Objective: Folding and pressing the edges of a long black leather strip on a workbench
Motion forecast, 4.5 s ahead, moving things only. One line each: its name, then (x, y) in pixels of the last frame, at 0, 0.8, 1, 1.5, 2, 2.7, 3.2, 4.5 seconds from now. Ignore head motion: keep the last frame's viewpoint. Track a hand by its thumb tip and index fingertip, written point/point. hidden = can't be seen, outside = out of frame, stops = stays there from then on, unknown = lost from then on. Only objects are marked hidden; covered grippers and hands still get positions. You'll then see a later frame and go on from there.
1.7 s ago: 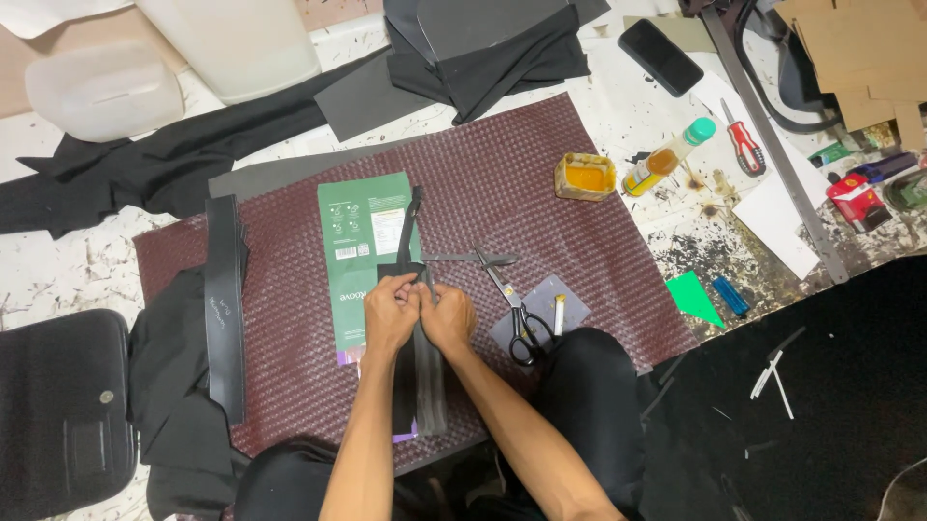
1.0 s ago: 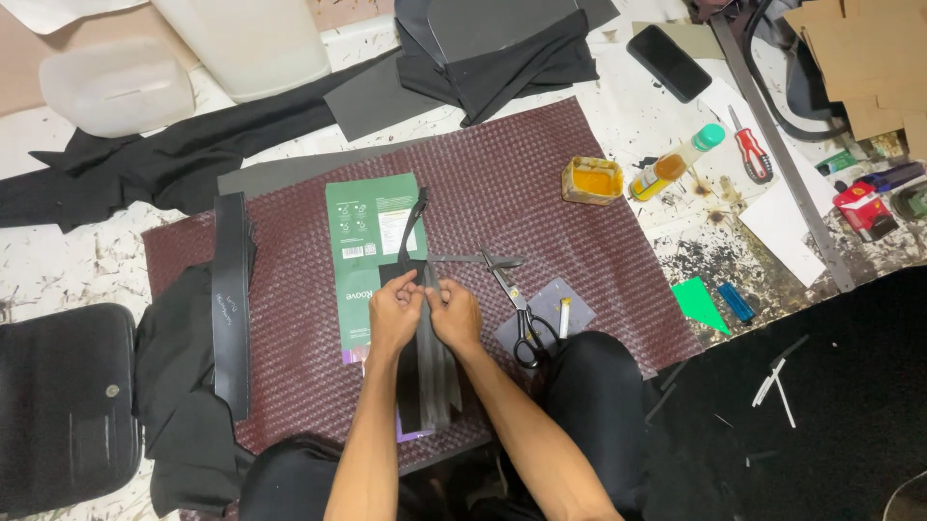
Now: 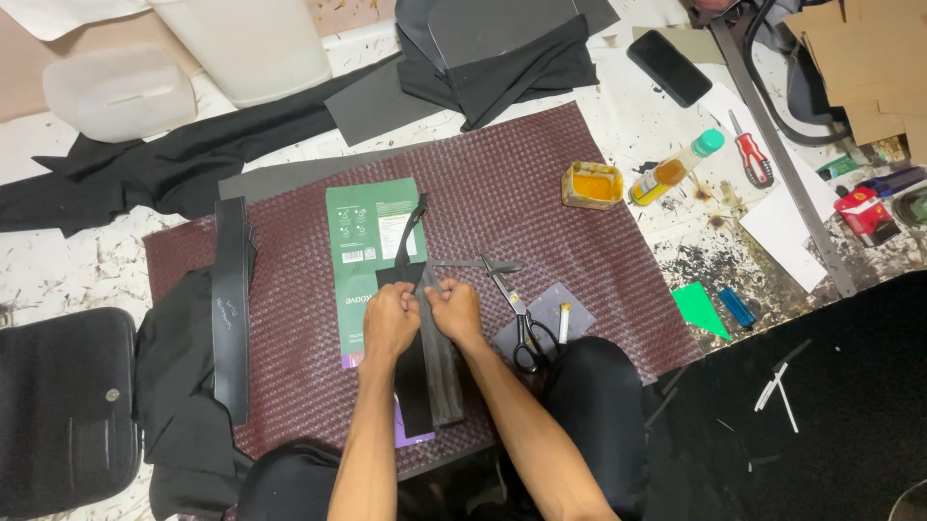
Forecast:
left hand: (409, 297)/(412, 291) (404, 303)/(413, 299) (418, 304)/(413, 298) (404, 305)/(394, 284) (406, 303)/(398, 282) (418, 285)/(415, 274) (396, 271)/(399, 271) (410, 277)/(394, 273)

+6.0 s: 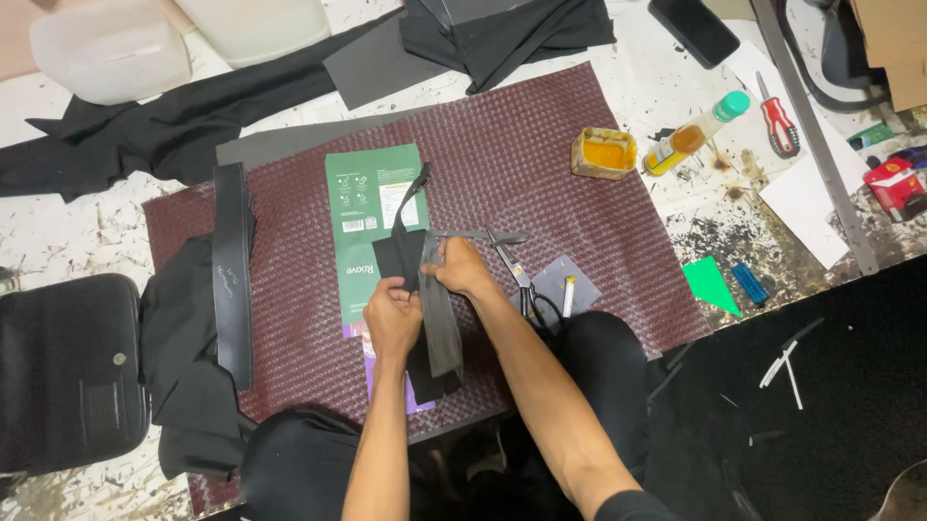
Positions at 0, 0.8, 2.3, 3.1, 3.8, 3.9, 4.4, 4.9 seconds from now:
black leather strip with zipper: (426, 304) (425, 304) (425, 306) (425, 306) (414, 279) stops
left hand: (415, 296)/(405, 286) (410, 288)/(409, 287) (404, 277)/(400, 282) (403, 274)/(401, 279) (411, 283)/(397, 282) (408, 288)/(400, 293) (402, 288)/(399, 294) (406, 281)/(393, 281)

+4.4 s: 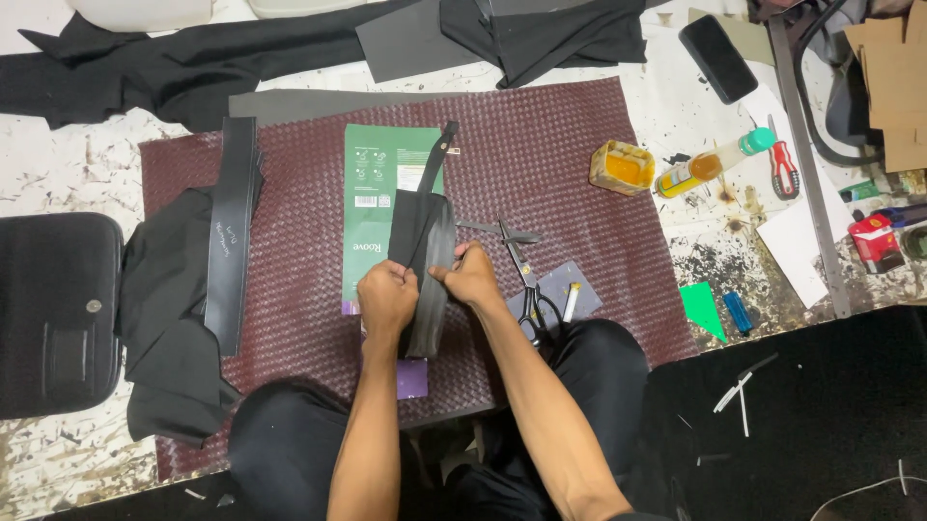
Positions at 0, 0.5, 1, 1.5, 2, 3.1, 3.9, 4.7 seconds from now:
black leather strip with zipper: (423, 265) (423, 262) (422, 260) (423, 261) (423, 247) stops
left hand: (409, 273)/(404, 278) (416, 265)/(403, 264) (422, 262)/(405, 267) (422, 264)/(404, 267) (422, 249)/(414, 250) (410, 284)/(404, 286) (417, 265)/(406, 269) (417, 252)/(410, 259)
right hand: (430, 271)/(456, 257) (431, 271)/(456, 257) (431, 270)/(456, 254) (434, 245)/(450, 263) (425, 286)/(456, 270) (433, 271)/(455, 269) (436, 252)/(455, 266) (430, 246)/(453, 266)

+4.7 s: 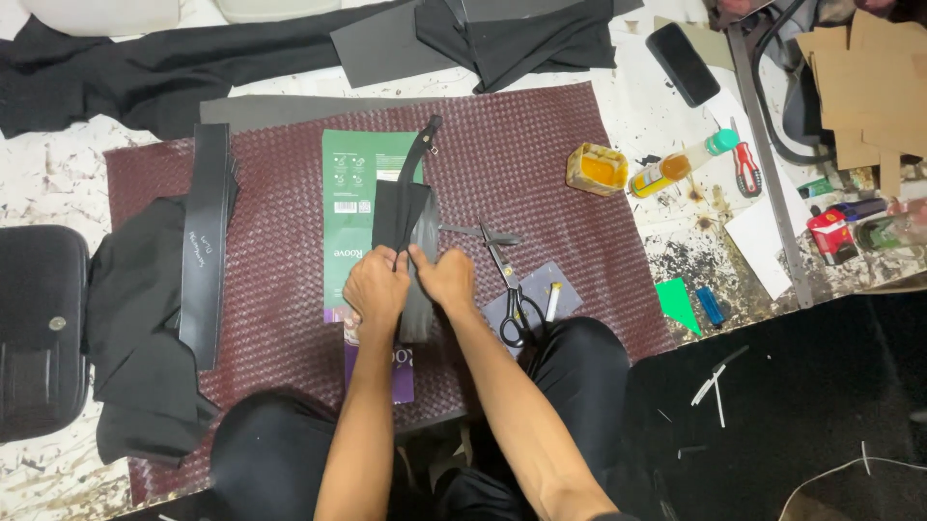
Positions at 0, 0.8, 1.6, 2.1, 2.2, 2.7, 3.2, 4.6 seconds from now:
black leather strip with zipper: (406, 246) (404, 249) (404, 249) (403, 249) (409, 251) (414, 252) (415, 224) (401, 210)
left hand: (400, 256)/(393, 263) (388, 292)/(387, 288) (395, 295)/(392, 294) (393, 294)/(392, 291) (395, 295)/(392, 294) (395, 316)/(392, 316) (395, 276)/(395, 276) (391, 277)/(397, 271)
right hand: (414, 250)/(436, 270) (419, 289)/(433, 282) (420, 276)/(434, 283) (414, 263)/(434, 287) (418, 280)/(438, 293) (424, 307)/(437, 295) (419, 274)/(435, 243) (414, 262)/(424, 243)

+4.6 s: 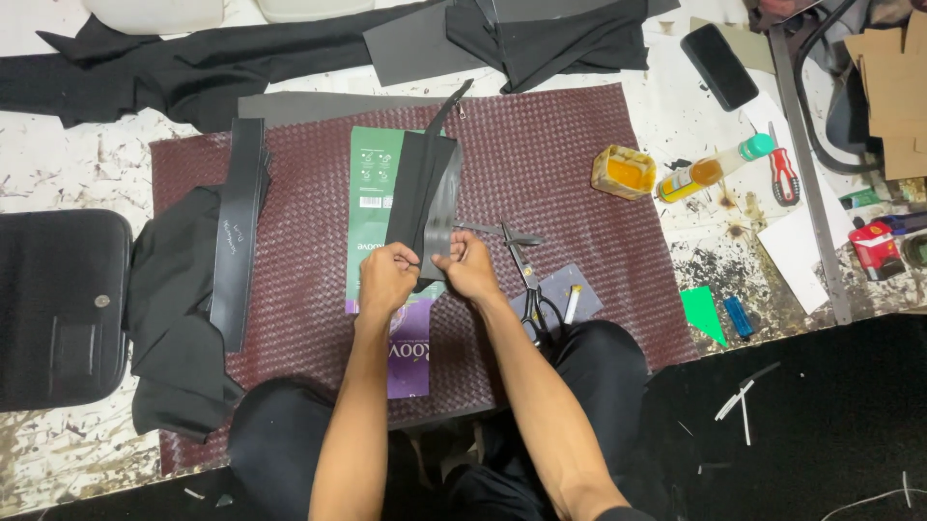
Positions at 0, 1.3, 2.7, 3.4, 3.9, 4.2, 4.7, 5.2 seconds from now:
left hand: (411, 271)/(417, 265) (426, 261)/(425, 253) (433, 259)/(425, 253) (430, 257)/(422, 253) (444, 264)/(422, 262) (440, 267)/(421, 263) (424, 270)/(425, 260) (440, 273)/(423, 253)
right hand: (434, 257)/(445, 239) (443, 273)/(445, 276) (435, 279)/(443, 279) (441, 280)/(442, 279) (437, 272)/(440, 273) (435, 285)/(442, 273) (442, 267)/(446, 259) (461, 246)/(467, 243)

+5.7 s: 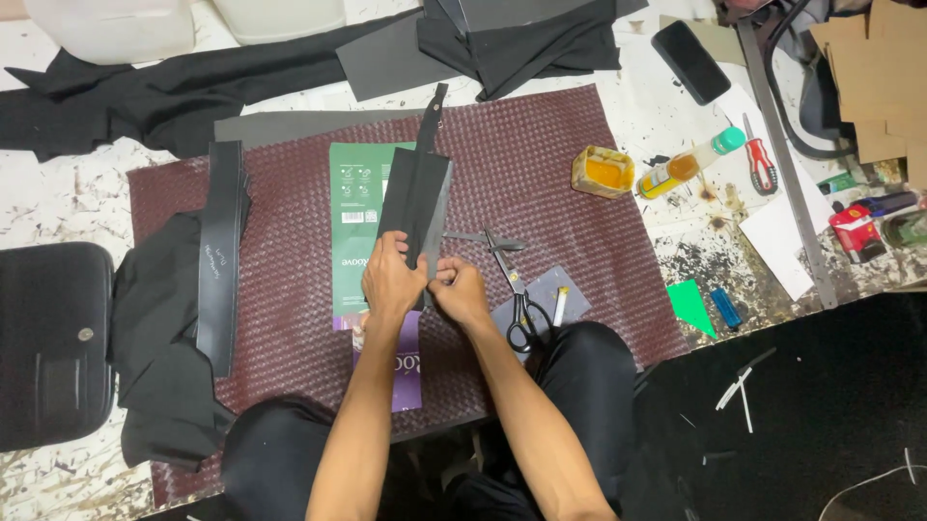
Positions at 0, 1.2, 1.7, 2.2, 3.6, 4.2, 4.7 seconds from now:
left hand: (421, 260)/(404, 240) (386, 278)/(399, 273) (396, 293)/(394, 271) (400, 290)/(392, 266) (385, 283)/(398, 255) (357, 302)/(356, 295) (379, 307)/(374, 297)
right hand: (434, 284)/(435, 269) (417, 289)/(426, 282) (419, 288)/(424, 282) (413, 301)/(426, 287) (396, 300)/(418, 294) (394, 299)/(408, 299) (391, 301)/(405, 301)

